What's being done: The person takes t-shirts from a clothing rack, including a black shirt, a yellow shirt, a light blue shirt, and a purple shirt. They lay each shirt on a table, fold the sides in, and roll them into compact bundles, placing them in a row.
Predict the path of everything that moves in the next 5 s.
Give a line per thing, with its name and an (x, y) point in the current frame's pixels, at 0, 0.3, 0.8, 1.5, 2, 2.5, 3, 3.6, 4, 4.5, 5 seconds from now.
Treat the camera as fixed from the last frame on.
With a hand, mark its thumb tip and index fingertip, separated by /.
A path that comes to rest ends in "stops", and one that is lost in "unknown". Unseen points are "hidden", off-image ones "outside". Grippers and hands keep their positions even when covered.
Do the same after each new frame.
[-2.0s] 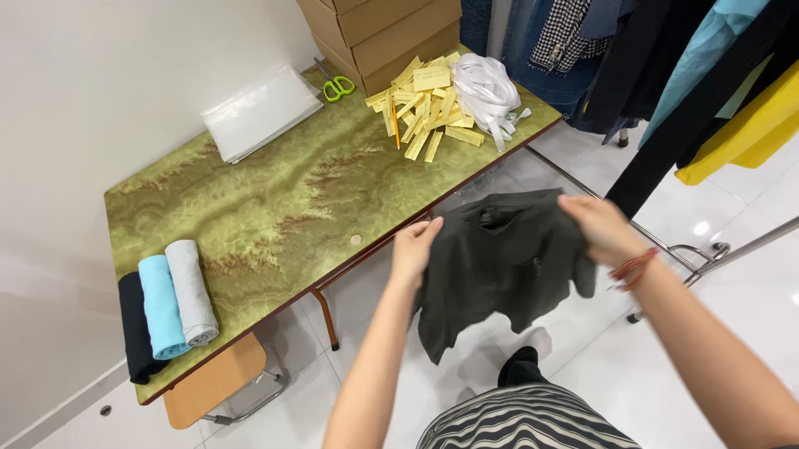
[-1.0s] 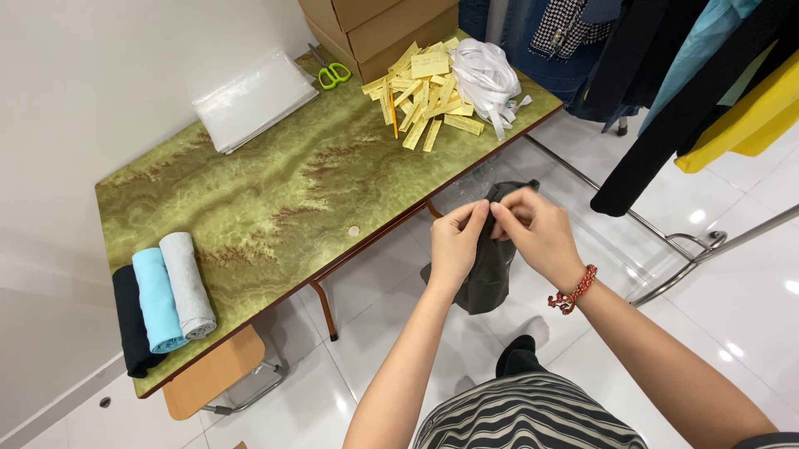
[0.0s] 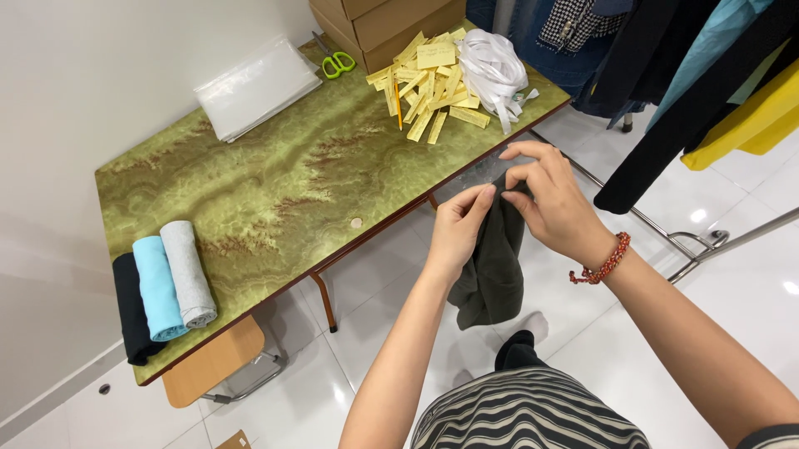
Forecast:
dark gray printed t-shirt: (493, 264) (498, 260) (524, 254) (538, 249) (551, 237) (551, 231) (579, 219) (663, 202) (679, 182) (606, 195) (485, 264)
left hand: (490, 187)/(498, 183) (508, 189)/(519, 182) (486, 207)/(481, 188) (507, 266)/(498, 259) (506, 253)/(505, 255) (453, 223)/(455, 222) (493, 251)/(489, 252) (566, 238)/(570, 230) (531, 211)/(533, 206) (496, 263)/(499, 253) (396, 360)/(392, 354)
right hand: (505, 189)/(509, 188) (500, 196)/(499, 163) (523, 186)/(538, 179) (547, 191)/(564, 171) (562, 177)/(581, 165) (614, 158)/(612, 145) (644, 140)/(646, 132) (741, 105)/(740, 96) (789, 86)/(790, 79) (669, 97)/(660, 91) (501, 135)/(490, 126)

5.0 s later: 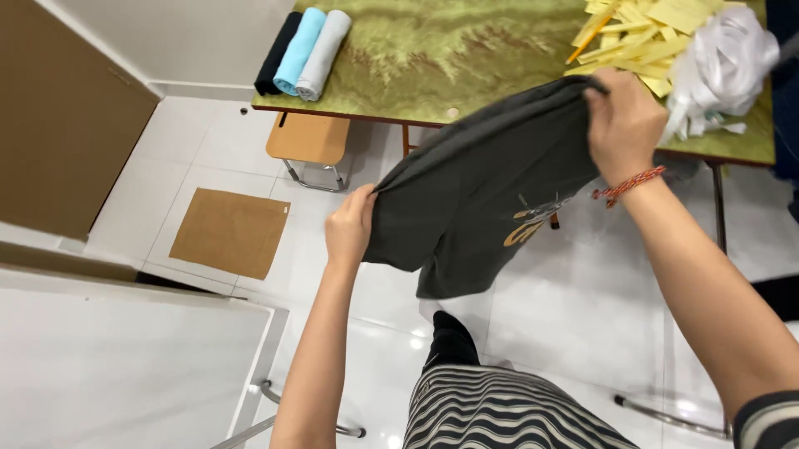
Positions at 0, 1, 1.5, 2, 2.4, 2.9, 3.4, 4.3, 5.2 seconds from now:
dark gray printed t-shirt: (481, 187) (404, 38) (432, 23) (450, 57) (451, 45) (451, 45) (447, 39) (448, 43) (458, 55)
left hand: (370, 196)/(371, 190) (320, 47)/(318, 46) (354, 17)/(349, 22) (390, 32)/(386, 42) (391, 16)/(385, 29) (377, 30)/(376, 41) (373, 42)/(367, 49) (415, 61)/(407, 69) (407, 57)/(412, 58)
right hand: (591, 87)/(594, 74) outside outside outside outside (428, 22)/(431, 10) (406, 21)/(409, 18) (427, 11)/(426, 12) (514, 24)/(521, 24)

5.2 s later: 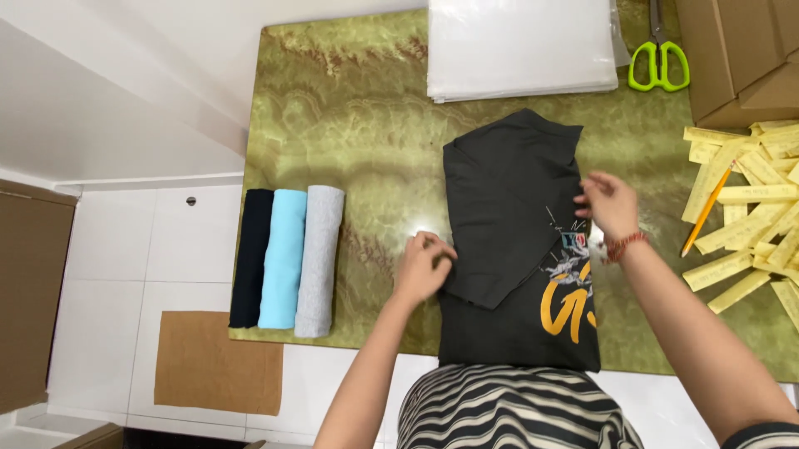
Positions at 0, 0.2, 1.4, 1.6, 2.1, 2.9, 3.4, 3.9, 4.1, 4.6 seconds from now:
dark gray printed t-shirt: (517, 243) (517, 245) (517, 225) (521, 232) (524, 239) (522, 247) (522, 255) (522, 267) (519, 270) (522, 275)
left hand: (446, 261)/(453, 260) (443, 197)/(440, 185) (458, 147)/(457, 133) (455, 146)/(459, 145) (469, 165)/(458, 164) (471, 170)/(474, 166) (468, 194)/(467, 184) (456, 204)/(460, 191) (455, 221)/(463, 214) (464, 222)/(469, 198)
right hand: (588, 183)/(593, 174) (572, 151)/(586, 147) (550, 141)/(551, 133) (557, 161)/(550, 150) (558, 169)/(559, 163) (570, 175)/(571, 171) (571, 185)/(575, 165) (578, 205)/(577, 188) (586, 218)/(577, 210) (563, 224)/(565, 201)

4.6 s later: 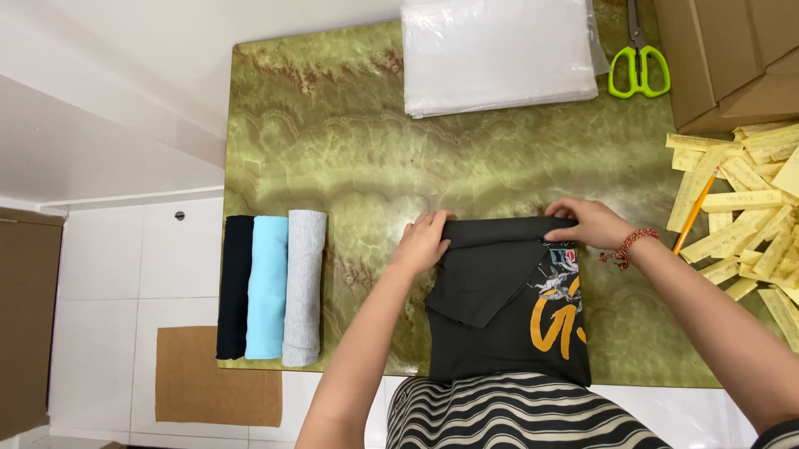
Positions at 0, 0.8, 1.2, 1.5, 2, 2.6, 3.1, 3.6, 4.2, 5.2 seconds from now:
dark gray printed t-shirt: (508, 294) (508, 304) (506, 306) (506, 303) (507, 292) (508, 300) (504, 318) (505, 323) (498, 317) (489, 323)
left hand: (447, 242)/(451, 217) (433, 273)/(440, 266) (454, 268)/(453, 245) (452, 268)/(453, 244) (452, 261)/(456, 224) (449, 267)/(449, 235) (450, 306)/(454, 279) (447, 312)/(440, 278) (445, 303)/(436, 280) (435, 312)/(431, 292)
right hand: (548, 240)/(549, 215) (565, 278)/(575, 268) (538, 264)/(542, 246) (546, 266)/(545, 245) (558, 241)/(533, 217) (543, 247)/(543, 225) (556, 281)/(560, 272) (568, 260)/(555, 241) (510, 291)/(515, 263) (494, 304)/(506, 259)

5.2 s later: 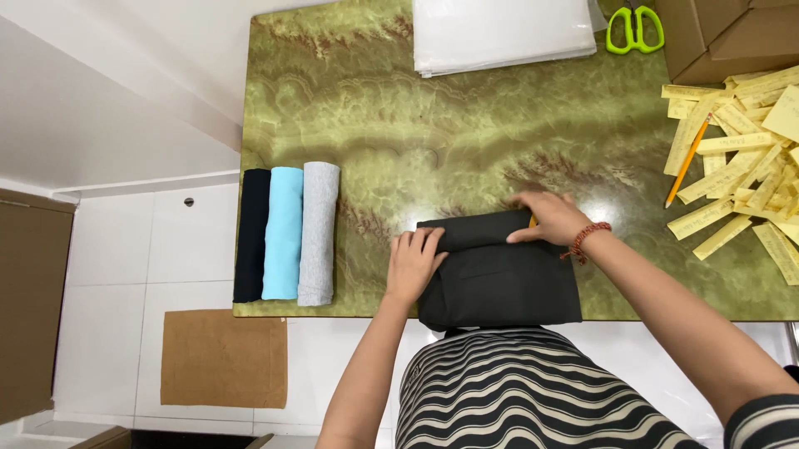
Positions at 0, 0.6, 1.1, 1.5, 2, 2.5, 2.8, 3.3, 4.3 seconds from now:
left hand: (444, 252)/(441, 230) (438, 231)/(423, 240) (460, 250)/(461, 213) (450, 230)/(466, 218) (450, 266)/(469, 242) (450, 270)/(447, 224) (441, 239)/(436, 206) (438, 243)/(447, 214) (452, 248)/(455, 224)
right hand: (502, 240)/(512, 202) (514, 252)/(518, 224) (528, 241)/(549, 195) (547, 247)/(576, 211) (573, 212)/(572, 196) (512, 255)/(512, 226) (522, 212)/(520, 190) (528, 226)/(538, 200) (504, 237)/(503, 205)

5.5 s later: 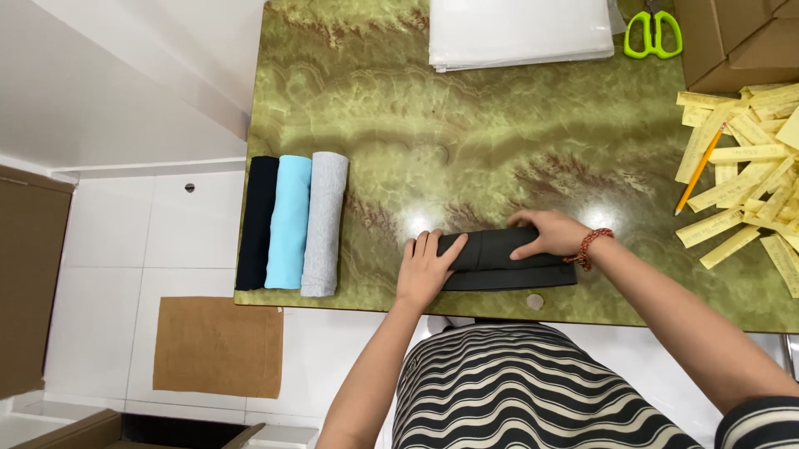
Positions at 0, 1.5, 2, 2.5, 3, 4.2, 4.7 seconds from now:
dark gray printed t-shirt: (493, 256) (386, 220) (361, 217) (361, 220) (361, 220) hidden hidden
left hand: (453, 270)/(464, 236) (372, 258)/(355, 239) (330, 267)/(319, 254) (389, 280)/(385, 259) (513, 279)/(513, 251) unknown
right hand: (510, 258)/(511, 225) (378, 246)/(403, 239) (353, 241)/(380, 252) (421, 247)/(422, 249) (573, 287)/(580, 270) unknown

